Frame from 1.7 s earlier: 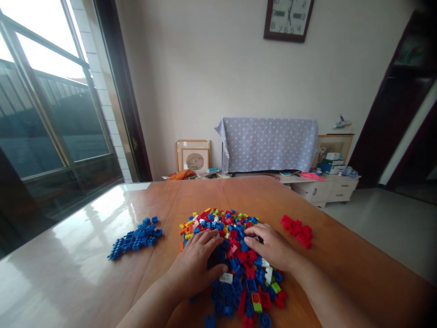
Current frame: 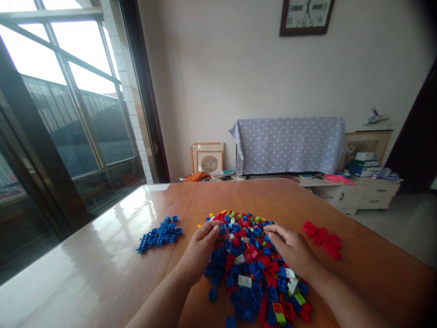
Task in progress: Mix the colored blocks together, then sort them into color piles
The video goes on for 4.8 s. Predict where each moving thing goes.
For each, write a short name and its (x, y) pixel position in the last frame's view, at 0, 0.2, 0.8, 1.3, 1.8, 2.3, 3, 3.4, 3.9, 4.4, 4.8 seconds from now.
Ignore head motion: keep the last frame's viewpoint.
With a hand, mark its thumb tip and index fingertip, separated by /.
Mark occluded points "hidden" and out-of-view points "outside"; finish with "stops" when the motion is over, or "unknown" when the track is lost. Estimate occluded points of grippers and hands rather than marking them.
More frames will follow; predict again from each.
small blue block: (222, 230) (221, 228) (222, 229) (218, 230) (207, 226) (163, 223) hidden hidden hidden hidden hidden
small blue block: hidden hidden hidden (227, 242) (229, 235) (233, 238) (227, 242) (174, 223) hidden hidden hidden
left hand: (222, 226)/(224, 226) (224, 229)/(226, 228) (219, 226)/(220, 224) (215, 227)/(217, 224) (208, 226)/(210, 223) (174, 228)/(175, 229) (232, 250)/(229, 242) (177, 223)/(176, 221) (178, 229)/(174, 222) (166, 226)/(168, 226) (192, 230)/(195, 228)
right hand: (270, 234)/(264, 230) (270, 233)/(264, 230) (270, 234)/(265, 226) (236, 248)/(230, 237) (228, 240)/(229, 234) (231, 243)/(233, 235) (230, 248)/(228, 238) (233, 243)/(232, 238) (236, 241)/(233, 238) (238, 238)/(235, 236) (246, 231)/(243, 228)

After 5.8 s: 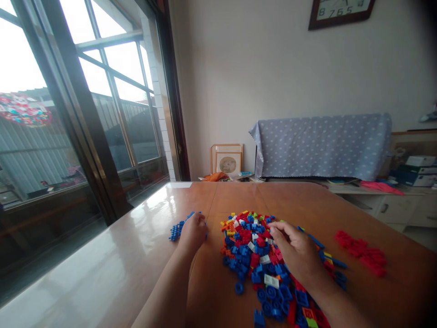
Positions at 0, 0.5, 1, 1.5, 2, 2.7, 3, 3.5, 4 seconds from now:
small blue block: hidden hidden (228, 238) (192, 215) hidden hidden hidden hidden hidden
left hand: (201, 222)/(206, 221) (206, 227)/(210, 229) (226, 242)/(229, 240) (195, 216)/(195, 210) (241, 244)/(247, 238) (225, 241)/(229, 234) (225, 241)/(232, 231) (233, 244)/(238, 232) (229, 235)/(231, 226)
right hand: (274, 230)/(269, 229) (274, 229)/(268, 228) (273, 231)/(268, 229) (273, 230)/(269, 229) (272, 231)/(268, 229) (269, 250)/(259, 236) (277, 242)/(268, 233) (274, 240)/(268, 234) (274, 234)/(268, 232)

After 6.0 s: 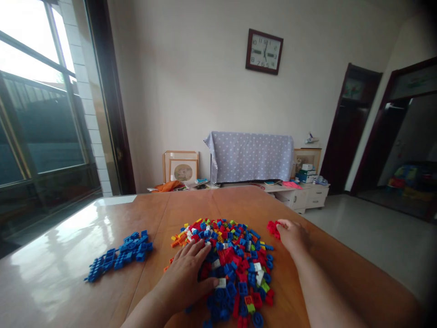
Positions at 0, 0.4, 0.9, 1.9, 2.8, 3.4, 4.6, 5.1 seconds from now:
pile of mixed colored blocks: (229, 265) (229, 265) (220, 249) (226, 266) stops
left hand: (217, 284)/(212, 246) (215, 278)/(212, 247) (224, 293)/(222, 252) (204, 266)/(210, 259) (210, 257)/(215, 245) (212, 259)/(216, 245) (213, 259)/(215, 246) (220, 272)/(216, 246)

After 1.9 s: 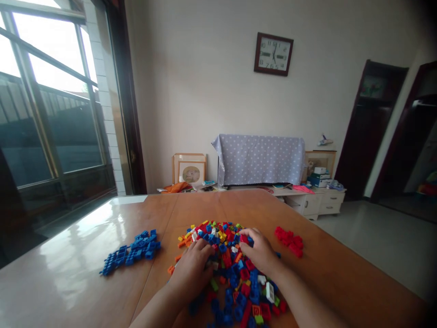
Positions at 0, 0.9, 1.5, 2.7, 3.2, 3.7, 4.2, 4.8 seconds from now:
small red block: hidden hidden hidden hidden hidden (235, 247) (235, 251) (264, 235)
left hand: (209, 268)/(215, 261) (215, 259)/(220, 248) (217, 261)/(221, 248) (218, 261)/(220, 248) (224, 275)/(221, 249) (219, 271)/(220, 249) stops
right hand: (243, 244)/(240, 235) (245, 241)/(242, 234) (251, 237)/(247, 233) unknown

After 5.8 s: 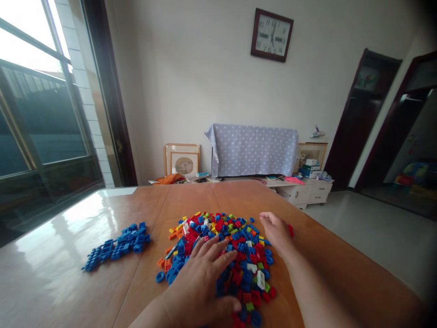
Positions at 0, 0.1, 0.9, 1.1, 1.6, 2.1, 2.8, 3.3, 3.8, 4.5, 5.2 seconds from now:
pile of mixed colored blocks: (220, 260) (221, 259) (220, 259) (221, 259) (216, 261) (211, 260) (210, 259) (208, 260) (213, 262) (210, 263) (208, 260)
left hand: (237, 312)/(240, 255) outside/(254, 271) (213, 263)/(217, 245) (194, 250)/(201, 238) (193, 244)/(189, 229) (207, 266)/(197, 231) (192, 254)/(190, 241) (190, 236)/(186, 226) (211, 264)/(206, 234) (210, 263)/(206, 237) (210, 262)/(206, 238)
right hand: (263, 219)/(259, 215) (261, 219)/(258, 215) (241, 228)/(236, 225) (237, 233)/(234, 224) (231, 266)/(231, 232) (207, 246)/(205, 232) (206, 217)/(205, 215) (193, 231)/(185, 225) (234, 219)/(233, 222) (224, 223)/(221, 220) (240, 302)/(232, 253)

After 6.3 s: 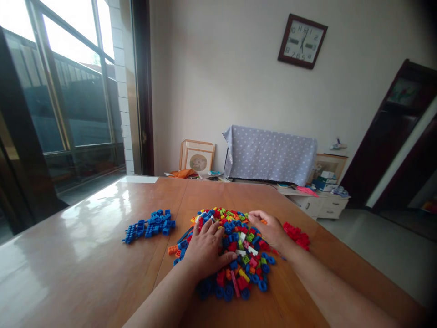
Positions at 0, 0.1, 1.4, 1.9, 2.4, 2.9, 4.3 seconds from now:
left hand: (237, 256)/(228, 229) (237, 255)/(228, 231) (230, 250)/(227, 238) (228, 250)/(221, 232) (219, 246)/(213, 232) (217, 241)/(219, 224) (225, 249)/(220, 236)
right hand: (249, 218)/(247, 215) (254, 221)/(253, 214) (219, 206)/(218, 208) (202, 216)/(205, 216) (219, 227)/(216, 227) (234, 203)/(235, 204) (224, 225)/(215, 222)

